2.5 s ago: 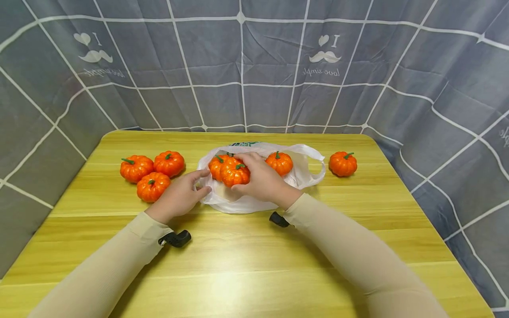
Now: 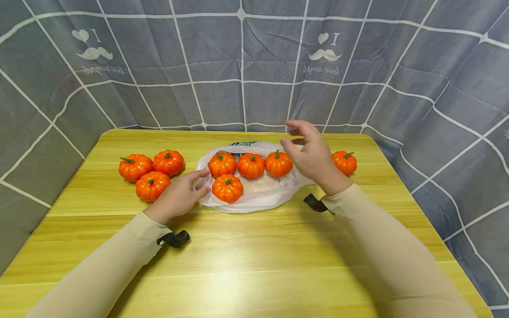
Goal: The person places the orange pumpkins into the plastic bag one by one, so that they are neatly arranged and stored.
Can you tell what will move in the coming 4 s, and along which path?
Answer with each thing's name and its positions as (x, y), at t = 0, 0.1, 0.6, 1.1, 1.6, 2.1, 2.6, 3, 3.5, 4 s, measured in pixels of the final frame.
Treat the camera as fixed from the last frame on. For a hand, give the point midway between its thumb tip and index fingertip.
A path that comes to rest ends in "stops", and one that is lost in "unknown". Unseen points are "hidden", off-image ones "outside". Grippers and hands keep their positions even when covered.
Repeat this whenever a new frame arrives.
right hand: (281, 133) (300, 123) (339, 134) unknown

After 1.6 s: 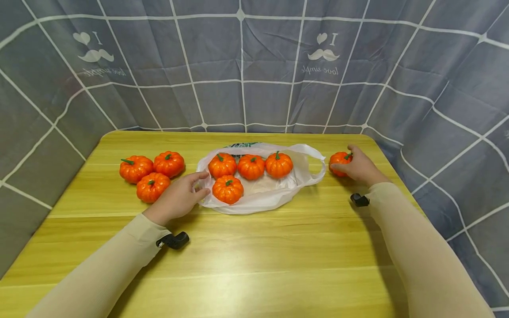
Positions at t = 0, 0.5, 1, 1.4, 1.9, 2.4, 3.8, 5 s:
small orange pumpkin: (340, 163) (341, 164) (342, 163) (341, 163) (341, 163) (341, 162) (342, 160) (306, 132)
right hand: (338, 155) (338, 161) (338, 161) (338, 161) (338, 161) (339, 161) (338, 158) (301, 132)

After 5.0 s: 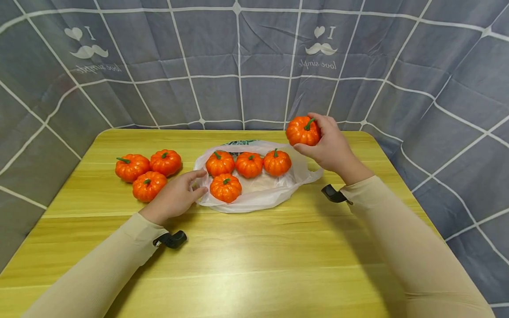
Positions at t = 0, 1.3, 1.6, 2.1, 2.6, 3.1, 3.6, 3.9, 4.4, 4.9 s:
small orange pumpkin: (303, 132) (258, 177) (257, 182) stops
left hand: (204, 180) (204, 179) (204, 179) (205, 179) (205, 178) (205, 178) (205, 178) (203, 177) (190, 168) (162, 166)
right hand: (299, 130) (255, 176) (254, 181) (254, 184) (254, 186) (254, 186) (254, 185) (254, 182) (272, 163) (297, 156)

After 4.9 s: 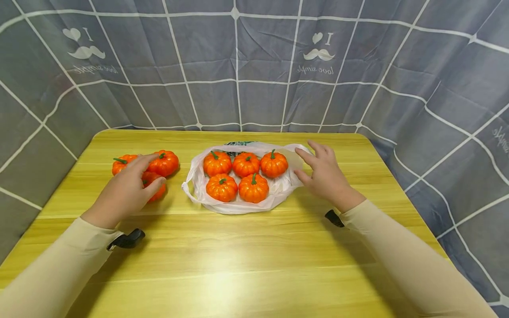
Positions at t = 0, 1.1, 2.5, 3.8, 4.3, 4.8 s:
small orange pumpkin: (154, 185) (151, 186) (153, 185) (161, 174) (204, 168) (248, 163)
left hand: (160, 168) (149, 185) (150, 186) (159, 174) (200, 168) (247, 163)

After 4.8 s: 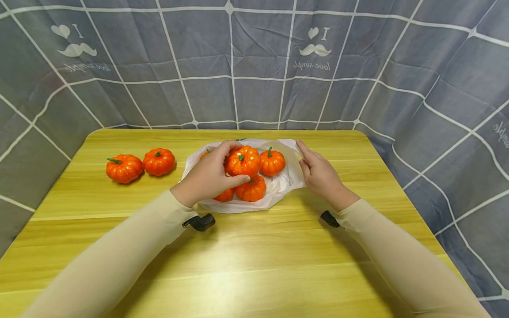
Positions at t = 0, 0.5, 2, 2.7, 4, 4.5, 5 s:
small orange pumpkin: (243, 163) (268, 164) (281, 178) stops
left hand: (243, 162) (267, 163) (281, 177) (279, 177) (280, 180) (277, 181) (275, 183)

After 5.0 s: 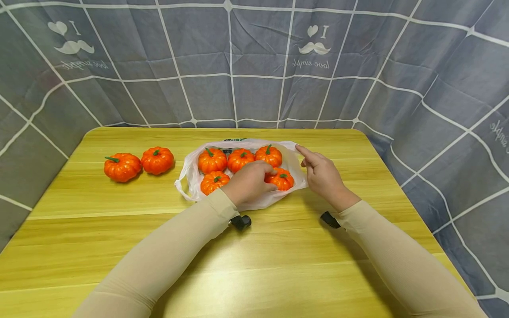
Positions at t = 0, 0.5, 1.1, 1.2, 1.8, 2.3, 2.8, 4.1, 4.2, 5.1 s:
left hand: (274, 182) (273, 181) (272, 180) (273, 180) (270, 179) (235, 163) (143, 149) (116, 162) stops

